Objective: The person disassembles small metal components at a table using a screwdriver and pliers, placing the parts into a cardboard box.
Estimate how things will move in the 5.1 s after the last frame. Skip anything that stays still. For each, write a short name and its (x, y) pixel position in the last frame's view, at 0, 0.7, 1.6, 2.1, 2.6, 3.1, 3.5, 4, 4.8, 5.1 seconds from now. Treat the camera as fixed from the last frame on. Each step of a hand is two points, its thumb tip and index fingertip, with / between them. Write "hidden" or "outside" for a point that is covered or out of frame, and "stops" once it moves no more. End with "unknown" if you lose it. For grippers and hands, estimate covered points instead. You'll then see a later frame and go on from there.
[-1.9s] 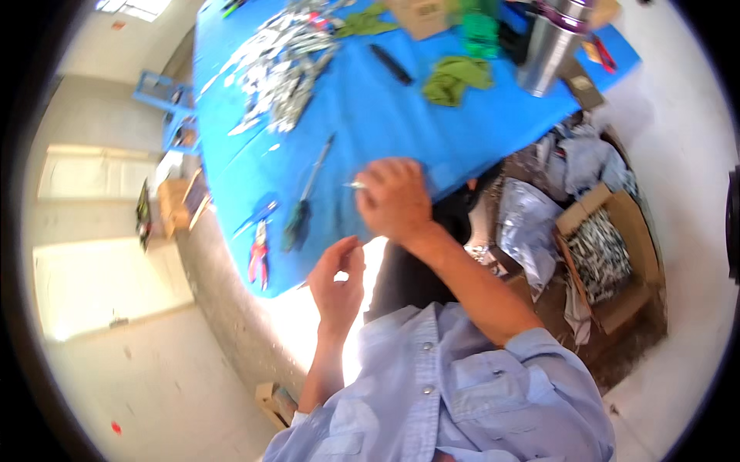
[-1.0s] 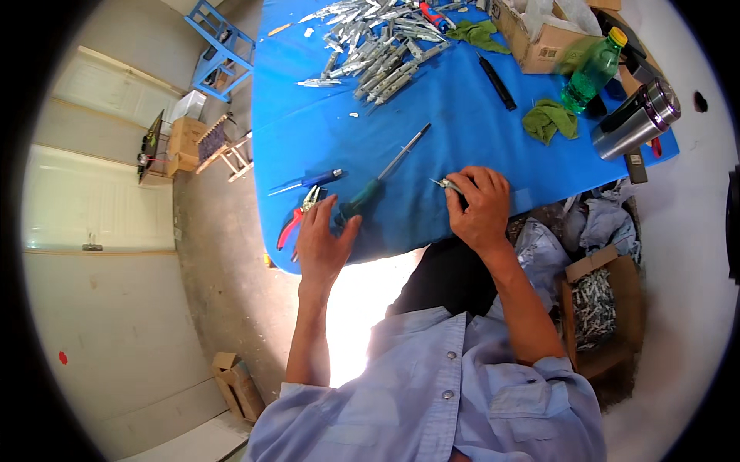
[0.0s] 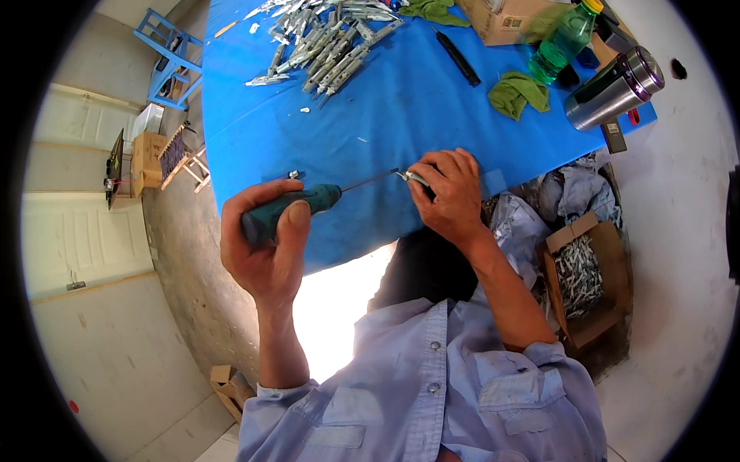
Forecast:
green-handled screwdriver: (324, 196) (328, 184) (353, 138) (388, 130) (419, 116) (419, 109) (421, 114) (425, 120) (438, 121) (449, 117)
small metal component: (415, 178) (414, 178) hidden hidden (398, 198) stops
left hand: (293, 201)/(272, 186) (338, 171)/(295, 164) (410, 129)/(351, 147) (428, 142)/(380, 126) (276, 220)/(257, 220) (287, 234)/(271, 226) (286, 236)/(271, 228) (304, 228)/(290, 222) (270, 238)/(257, 234) (261, 246)/(247, 241)
right hand: (416, 181)/(416, 174) (415, 180)/(417, 174) (400, 178)/(398, 142) (359, 181)/(350, 150) (372, 145)/(381, 129) (374, 135)/(376, 122) (375, 143)/(376, 128) (373, 147)/(379, 135) (370, 142)/(395, 131) (387, 129)/(404, 123)

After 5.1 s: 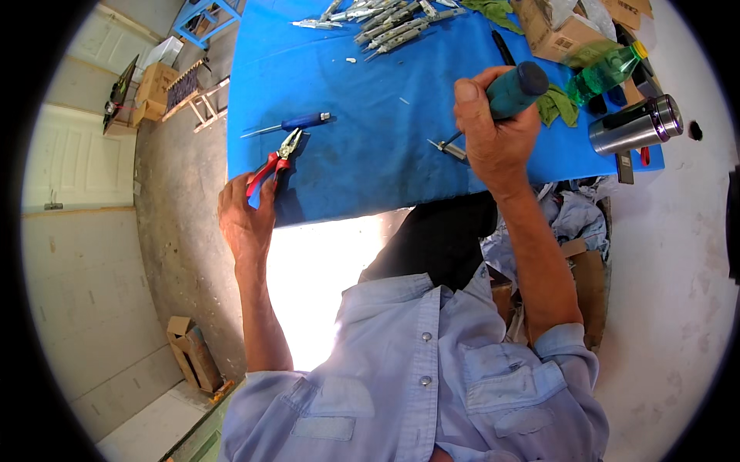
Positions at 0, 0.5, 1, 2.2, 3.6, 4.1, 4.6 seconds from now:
green-handled screwdriver: (508, 96) (511, 89) (505, 87) (494, 99) (471, 91) (457, 98) (453, 97)
red and black pliers: (277, 162) (277, 161) (277, 161) (274, 162) (388, 112) (423, 46) hidden
left hand: (266, 183)/(252, 175) (267, 185)/(253, 178) (267, 184)/(253, 178) (274, 192)/(265, 178) (447, 138)/(373, 11) (399, 125)/(359, 17) unknown
right hand: (458, 84)/(471, 86) (461, 78)/(477, 78) (455, 78)/(468, 78) (441, 90)/(457, 93) (419, 96)/(433, 87) (413, 101)/(429, 93) (413, 100)/(428, 96)

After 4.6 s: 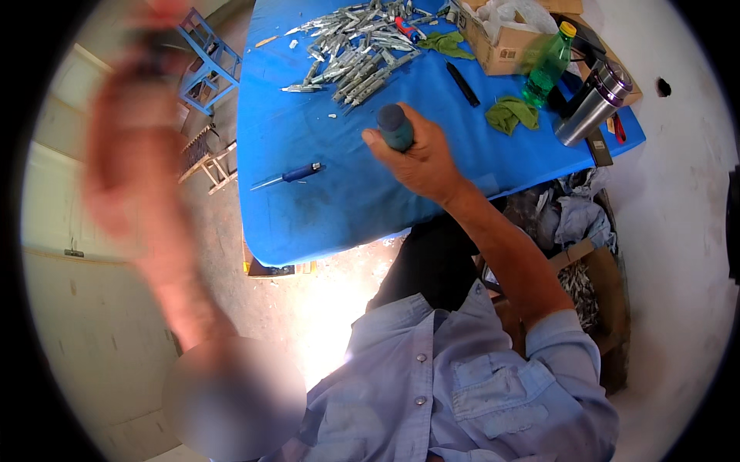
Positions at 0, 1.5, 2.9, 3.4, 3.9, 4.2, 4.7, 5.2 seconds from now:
green-handled screwdriver: (395, 129) (470, 161) (487, 218) (530, 236) (553, 255) (553, 263) (577, 296) (582, 329)
red and black pliers: (156, 46) (319, 209) stops
small metal component: hidden (459, 161) (464, 222) (513, 236) (544, 244) (546, 252) (577, 281) hidden
left hand: (149, 107)/(138, 68) (334, 224)/(311, 204) (329, 221)/(310, 203) (327, 220)/(310, 203) (327, 221)/(309, 203) (325, 221)/(307, 204) (314, 216)/(299, 200) (314, 214)/(296, 197)
right hand: (365, 139)/(377, 134) (460, 167)/(469, 156) (464, 218)/(460, 209) (517, 231)/(512, 223) (548, 240)/(545, 236) (550, 248)/(548, 244) (583, 278)/(581, 279) (599, 315)/(592, 314)

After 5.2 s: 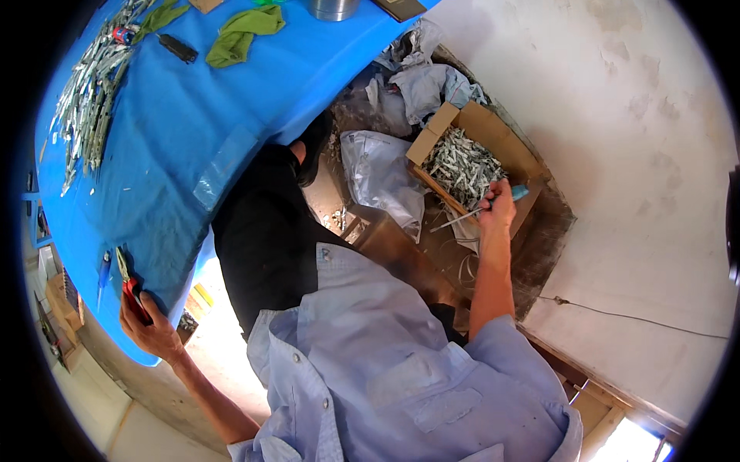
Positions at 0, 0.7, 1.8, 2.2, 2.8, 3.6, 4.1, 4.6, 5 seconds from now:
green-handled screwdriver: (493, 203) (473, 218) (461, 158) (388, 160) (401, 165) (404, 161) (401, 156) (343, 173) (146, 243)
small metal component: hidden hidden hidden hidden hidden (467, 184) (463, 185) (428, 154) (356, 159)
left hand: (141, 293)/(123, 289) (137, 293)/(120, 287) (338, 189)/(338, 152) (400, 169)/(390, 149) (389, 181)/(391, 166) (393, 182)/(396, 165) (393, 171)/(390, 159) (327, 192)/(315, 178) (145, 279)/(136, 267)
right hand: (504, 180)/(496, 183) (477, 198)/(474, 202) (448, 160)/(449, 154) (390, 181)/(400, 155) (462, 188)/(463, 189) (462, 183)/(467, 184) (466, 182)/(461, 184) (435, 149)/(425, 145) (357, 165)/(348, 155)

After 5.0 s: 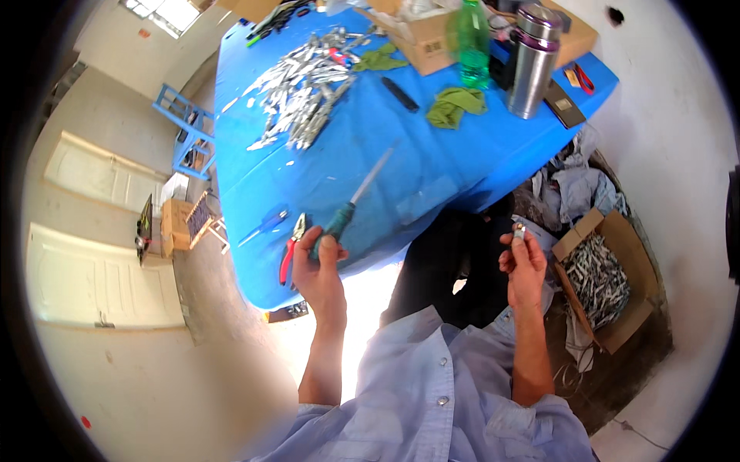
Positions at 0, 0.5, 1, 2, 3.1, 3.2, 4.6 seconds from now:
green-handled screwdriver: (342, 217) (320, 231) stops
small metal component: (519, 232) (471, 248) (391, 281) hidden hidden hidden hidden
left hand: (326, 239)/(319, 229) (331, 254)/(316, 242) (367, 285)/(357, 270) (238, 306)/(236, 307) (264, 170)/(265, 173) (265, 170)/(266, 173) (272, 170)/(270, 172)
right hand: (519, 237)/(514, 228) (473, 253)/(465, 245) (387, 290)/(383, 271) (408, 291)/(405, 284) (353, 174)/(358, 171) (351, 173)/(356, 170) (306, 154)/(310, 149)

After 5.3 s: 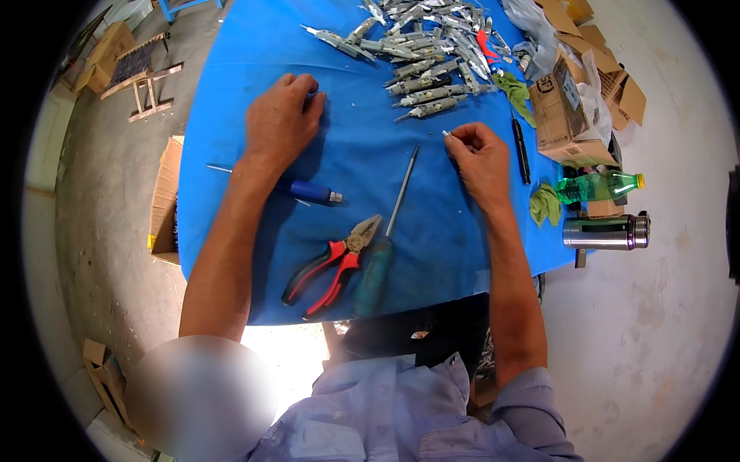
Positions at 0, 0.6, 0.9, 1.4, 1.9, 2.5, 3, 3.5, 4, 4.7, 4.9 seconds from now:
small white fragment: (446, 134) (426, 128) (428, 130) hidden hidden hidden hidden hidden hidden hidden hidden
left hand: (319, 96)/(311, 91) (321, 95)/(311, 94) (320, 94)/(311, 94) (318, 94)/(309, 93) (306, 89)/(298, 85) (271, 77)/(267, 66) (300, 85)/(293, 79) (310, 90)/(302, 86) stops
right hand: (448, 139)/(451, 136) (432, 132)/(437, 128) (435, 135)/(440, 130) (439, 137)/(442, 132) (553, 260)/(558, 258) (555, 365)/(556, 363) (531, 312)/(532, 312) (468, 222)/(471, 215) (459, 214)/(460, 207) (542, 185)/(544, 183) (542, 181)/(542, 175)

